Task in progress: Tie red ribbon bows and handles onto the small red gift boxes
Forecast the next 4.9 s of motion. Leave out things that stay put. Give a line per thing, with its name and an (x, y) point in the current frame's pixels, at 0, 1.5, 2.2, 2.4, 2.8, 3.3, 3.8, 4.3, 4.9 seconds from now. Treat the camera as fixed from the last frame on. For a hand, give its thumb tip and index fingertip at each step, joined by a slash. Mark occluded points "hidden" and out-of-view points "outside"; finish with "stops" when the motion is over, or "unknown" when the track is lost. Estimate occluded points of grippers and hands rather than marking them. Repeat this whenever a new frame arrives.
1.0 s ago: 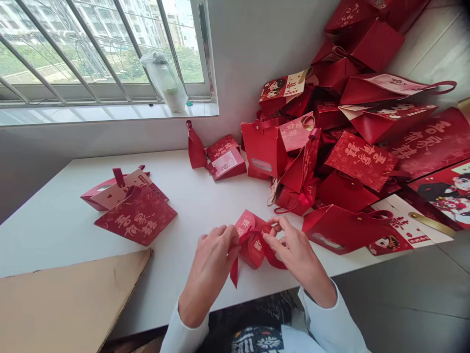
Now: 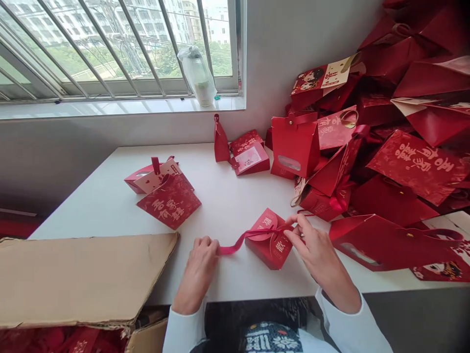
red satin ribbon: (253, 234) (276, 234) (274, 227) (275, 225) (273, 228) (276, 227) (276, 234) (274, 231) (268, 226)
left hand: (213, 250)/(221, 254) (263, 227)/(260, 235) (259, 221)/(255, 229) (259, 219)/(256, 229) (252, 227)/(247, 237) (260, 218)/(255, 236) (271, 226)/(260, 225) (260, 218)/(251, 219) (252, 223)/(248, 228)
right hand: (290, 229)/(287, 229) (294, 239)/(290, 236) (296, 226)/(295, 235) (295, 227)/(296, 236) (293, 232)/(297, 239) (297, 223)/(294, 233) (295, 236)/(291, 232) (296, 234)/(293, 224) (290, 223)/(288, 214)

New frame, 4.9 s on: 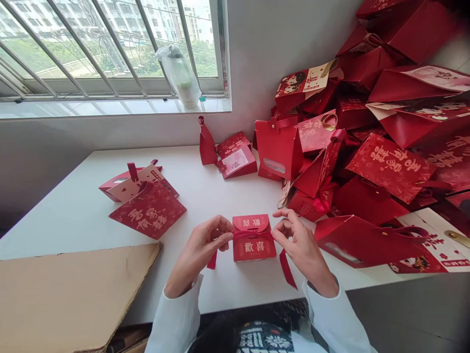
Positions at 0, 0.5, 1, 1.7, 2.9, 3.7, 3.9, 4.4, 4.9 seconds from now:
small red gift box: (253, 238) (254, 237) (253, 237) (255, 239) (258, 248) (258, 249) (258, 247) (260, 254) (258, 244)
red satin ribbon: (253, 233) (251, 233) (253, 231) (255, 233) (261, 240) (259, 236) (259, 236) (255, 234) (261, 238)
left hand: (236, 232)/(232, 237) (235, 236)/(232, 232) (236, 226)/(230, 243) (240, 234)/(234, 250) (266, 247)/(270, 255) (259, 239)/(260, 243) (259, 239)/(256, 241) (261, 247)/(254, 238) (251, 243)/(254, 243)
right hand: (275, 229)/(273, 219) (273, 226)/(273, 218) (269, 231)/(267, 232) (270, 229)/(270, 222) (270, 234)/(270, 226) (269, 234)/(269, 228) (272, 236)/(270, 226) (266, 220)/(254, 217) (257, 270)/(243, 263)

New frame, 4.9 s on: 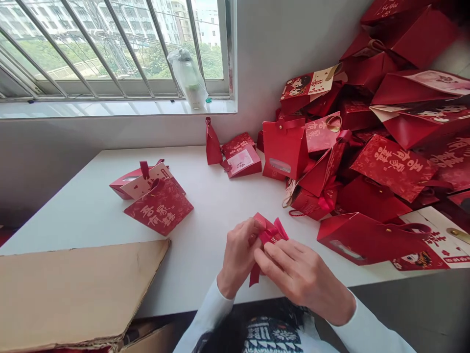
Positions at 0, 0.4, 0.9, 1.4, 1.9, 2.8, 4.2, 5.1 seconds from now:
red satin ribbon: (270, 232) (267, 241) (263, 241) (263, 240) (263, 233) (266, 232) (263, 234) (262, 236)
left hand: (260, 237)/(263, 238) (259, 235)/(262, 237) (259, 235)/(262, 235) (257, 236)/(263, 233) (266, 228)/(266, 229) (260, 227)/(262, 217) (263, 229)/(256, 214) (253, 225)/(249, 215)
right hand: (268, 260)/(254, 255) (287, 288)/(283, 291) (271, 246)/(270, 249) (269, 247)/(278, 243) (272, 234)/(265, 224) (267, 232)/(268, 241) (266, 230)/(265, 236) (274, 230)/(281, 243)

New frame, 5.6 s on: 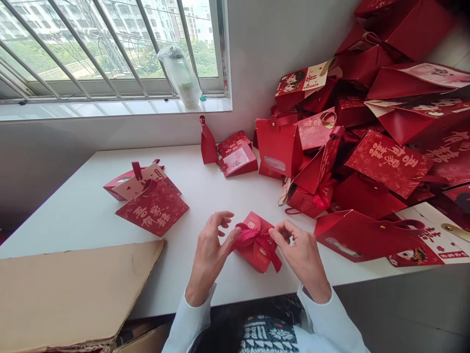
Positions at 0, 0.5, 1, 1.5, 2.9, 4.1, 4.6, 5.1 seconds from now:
left hand: (239, 228)/(235, 220) (242, 244)/(244, 249) (248, 251)/(242, 256) (245, 223)/(248, 231) (244, 240)/(235, 268) (241, 257)/(233, 282) (256, 244)/(253, 250) (249, 242)/(253, 237)
right hand: (270, 229)/(276, 240) (273, 225)/(276, 240) (267, 221)/(271, 234) (270, 222)/(271, 232) (269, 220)/(273, 231) (268, 225)/(275, 235) stops

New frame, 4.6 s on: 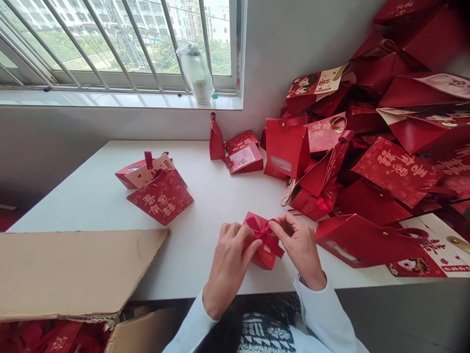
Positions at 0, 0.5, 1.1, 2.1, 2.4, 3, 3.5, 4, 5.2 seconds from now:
left hand: (258, 237)/(254, 243) (250, 235)/(254, 232) (250, 236)/(255, 221) (249, 217)/(252, 227) (247, 217)/(250, 225) (248, 218)/(249, 226) (246, 218)/(249, 226) (269, 229)/(269, 224) (252, 215)/(257, 209)
right hand: (271, 221)/(276, 231) (271, 221)/(274, 231) (273, 220)/(276, 231) (264, 230)/(262, 227) (266, 225)/(265, 227) (270, 221)/(274, 216) (272, 221)/(278, 211) (275, 220)/(278, 209) (268, 226)/(271, 211)

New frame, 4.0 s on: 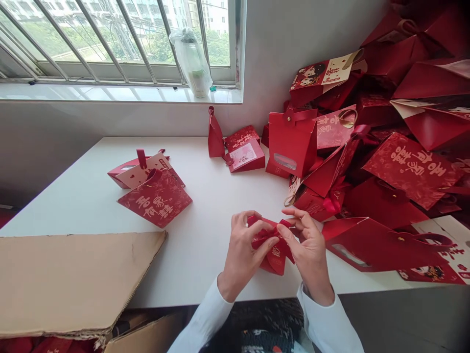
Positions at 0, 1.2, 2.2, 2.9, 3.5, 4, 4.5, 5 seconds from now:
red satin ribbon: (273, 233) (273, 232) (272, 236) (270, 239) (270, 238) (270, 238) (279, 238) (280, 240)
left hand: (274, 235)/(273, 229) (255, 219)/(260, 212) (259, 211)/(254, 226) (255, 239)/(248, 258) (255, 240)/(246, 257) (257, 241)/(255, 238) (272, 237)/(274, 239) (269, 237)/(274, 242)
right hand: (280, 224)/(283, 213) (272, 231)/(275, 214) (273, 233)/(269, 218) (278, 228)/(278, 229) (283, 235)/(282, 217) (286, 236)/(284, 221) (291, 233)/(290, 219) (294, 234)/(290, 225)

